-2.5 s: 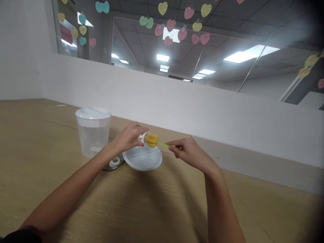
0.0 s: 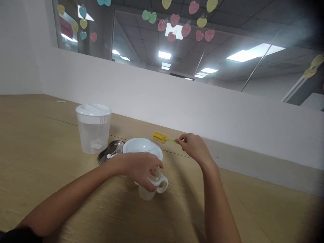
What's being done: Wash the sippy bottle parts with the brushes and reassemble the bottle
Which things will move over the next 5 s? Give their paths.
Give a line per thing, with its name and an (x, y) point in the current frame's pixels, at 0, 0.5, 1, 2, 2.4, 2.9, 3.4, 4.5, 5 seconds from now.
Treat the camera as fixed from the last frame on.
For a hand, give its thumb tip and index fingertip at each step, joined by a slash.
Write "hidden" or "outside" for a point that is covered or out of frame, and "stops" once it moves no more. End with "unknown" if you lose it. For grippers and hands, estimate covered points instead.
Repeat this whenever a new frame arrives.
yellow sponge brush with green handle: (168, 140) (171, 140) (172, 141) (169, 162) stops
thin wire straw brush: (145, 151) (145, 151) (145, 151) (145, 151) (140, 154) (150, 135) (153, 133) hidden hidden
clear straw with disc and weighted end: (112, 153) (112, 153) (112, 153) (112, 153) (112, 153) (111, 152) hidden (145, 138) (144, 138)
left hand: (154, 190)/(163, 170) (152, 192)/(157, 179) (151, 192)/(157, 176) (127, 139)/(126, 141) (119, 150)/(119, 150) (116, 148)/(118, 148) unknown
right hand: (178, 139)/(178, 144) (180, 139)/(181, 144) (180, 140)/(181, 145) (167, 146)/(166, 149) (145, 151)/(145, 154) (151, 141)/(149, 138) (155, 138)/(152, 136) (159, 134)/(154, 134) (159, 134)/(154, 134)

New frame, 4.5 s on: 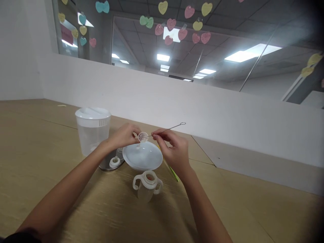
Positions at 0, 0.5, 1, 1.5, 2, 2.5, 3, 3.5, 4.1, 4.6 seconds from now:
thin wire straw brush: (168, 129) (168, 130) (164, 128) (161, 133) (152, 141) (157, 140) (161, 137) (174, 133) (179, 128) (172, 132)
clear straw with disc and weighted end: (142, 140) (142, 140) (144, 142) (147, 145) (143, 151) (146, 150) (147, 148) (150, 145) (140, 144) (147, 158)
left hand: (141, 140)/(143, 141) (142, 139)/(144, 139) (147, 139)/(147, 142) (149, 144)/(149, 148) (152, 144)/(151, 149) (151, 142)/(157, 148) (152, 144)/(152, 149) (152, 141)/(151, 148) (142, 141)/(142, 142) (144, 158)/(145, 159)
right hand: (157, 135)/(152, 136) (157, 136)/(152, 136) (154, 135)/(151, 135) (174, 124)/(168, 127) (155, 133)/(153, 139) (156, 132)/(156, 136) (162, 130)/(162, 133) (187, 123)/(188, 126) (200, 120)/(201, 122) (191, 119)/(192, 121)

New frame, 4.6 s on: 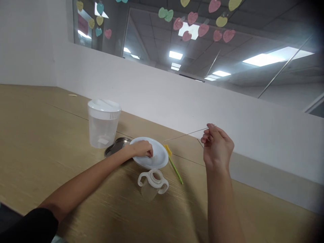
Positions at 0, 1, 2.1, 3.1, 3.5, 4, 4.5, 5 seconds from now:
thin wire straw brush: (187, 134) (185, 136) (183, 139) (189, 132) (197, 131) (177, 137) (164, 150) (154, 152)
clear straw with disc and weighted end: (153, 157) (157, 145) (159, 143) (163, 138) (151, 140) (151, 152) (153, 147) (161, 145)
left hand: (150, 156)/(151, 157) (156, 143)/(155, 147) (161, 143)/(161, 147) (162, 138)/(163, 140) (153, 139)/(153, 141) (148, 155)/(149, 157) (152, 147)/(152, 149) (161, 143)/(161, 146)
right hand: (209, 124)/(209, 126) (206, 124)/(201, 128) (183, 130)/(182, 135) (208, 124)/(206, 131) (211, 125)/(210, 131) (174, 139)/(172, 141) (166, 149)/(165, 150) (167, 149)/(166, 151)

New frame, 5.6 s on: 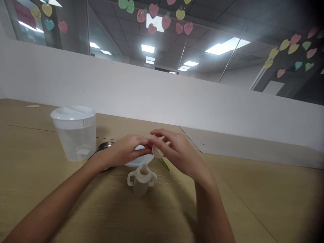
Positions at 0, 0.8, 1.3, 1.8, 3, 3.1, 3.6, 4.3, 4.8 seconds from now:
clear sippy bottle with white handles: (142, 182) (142, 182) (142, 182) (142, 182) (141, 184) (140, 184) (135, 179) stops
clear straw with disc and weighted end: (153, 154) (140, 179) (140, 176) (140, 176) hidden hidden hidden hidden hidden
white screw collar with spout: (105, 162) (105, 162) (102, 159) (139, 144) (144, 169) (143, 170) (138, 167) (138, 168) (138, 170)
left hand: (152, 151)/(154, 154) (108, 151)/(106, 151) (102, 156)/(103, 155) (135, 142)/(134, 146) (142, 185)/(141, 157) (142, 184)/(140, 159) (138, 178)/(137, 164) (137, 179)/(137, 159) (136, 180)/(138, 160)
right hand: (152, 138)/(148, 137) (141, 170)/(133, 156) (141, 163)/(139, 151) (130, 151)/(138, 120) (138, 171)/(143, 157) (137, 175)/(143, 160) (142, 189)/(135, 185) (146, 180)/(149, 165) (149, 174)/(152, 159)

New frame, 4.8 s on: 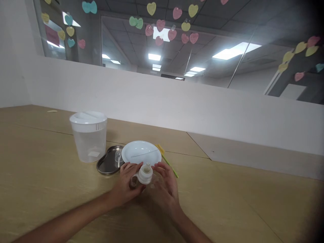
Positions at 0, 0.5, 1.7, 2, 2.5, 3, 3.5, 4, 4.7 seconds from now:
clear dome cap: (118, 157) (118, 157) (118, 157) (118, 157) (118, 145) (145, 165) (147, 168) stops
left hand: (143, 184)/(145, 164) (143, 185)/(143, 162) (129, 170)/(132, 155) (119, 154)/(122, 148) (118, 151)/(116, 143) (140, 171)/(143, 161) (142, 176)/(145, 161) (142, 177)/(143, 158) (143, 179)/(142, 159)
right hand: (157, 178)/(159, 164) (148, 179)/(151, 166) (148, 183)/(151, 169) (149, 185)/(151, 169) (148, 185)/(151, 169) (146, 185)/(150, 169) (145, 183)/(152, 170) (148, 182)/(151, 169) (148, 180)/(152, 173)

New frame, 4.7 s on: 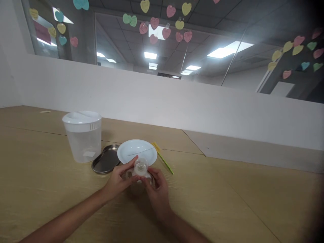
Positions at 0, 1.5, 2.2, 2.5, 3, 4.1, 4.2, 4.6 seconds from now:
clear sippy bottle with white handles: (139, 184) (138, 184) (141, 184) (141, 184) (140, 184) (142, 190) stops
white screw collar with spout: (141, 169) (140, 173) (141, 174) (141, 173) (141, 173) (144, 178) (144, 177) (148, 169)
clear dome cap: (141, 165) (140, 168) (159, 159) (152, 157) (143, 159) (135, 156) stops
left hand: (138, 176)/(137, 157) (142, 184)/(142, 164) (141, 186)/(141, 163) (141, 186)/(141, 163) (141, 186)/(142, 163) (144, 193)/(140, 160) stops
right hand: (143, 177)/(147, 170) (141, 179)/(144, 162) (157, 162)/(162, 152) (156, 162)/(159, 153) (149, 167)/(145, 159) (158, 159)/(154, 158) (151, 168)/(148, 160) (146, 178)/(147, 159)

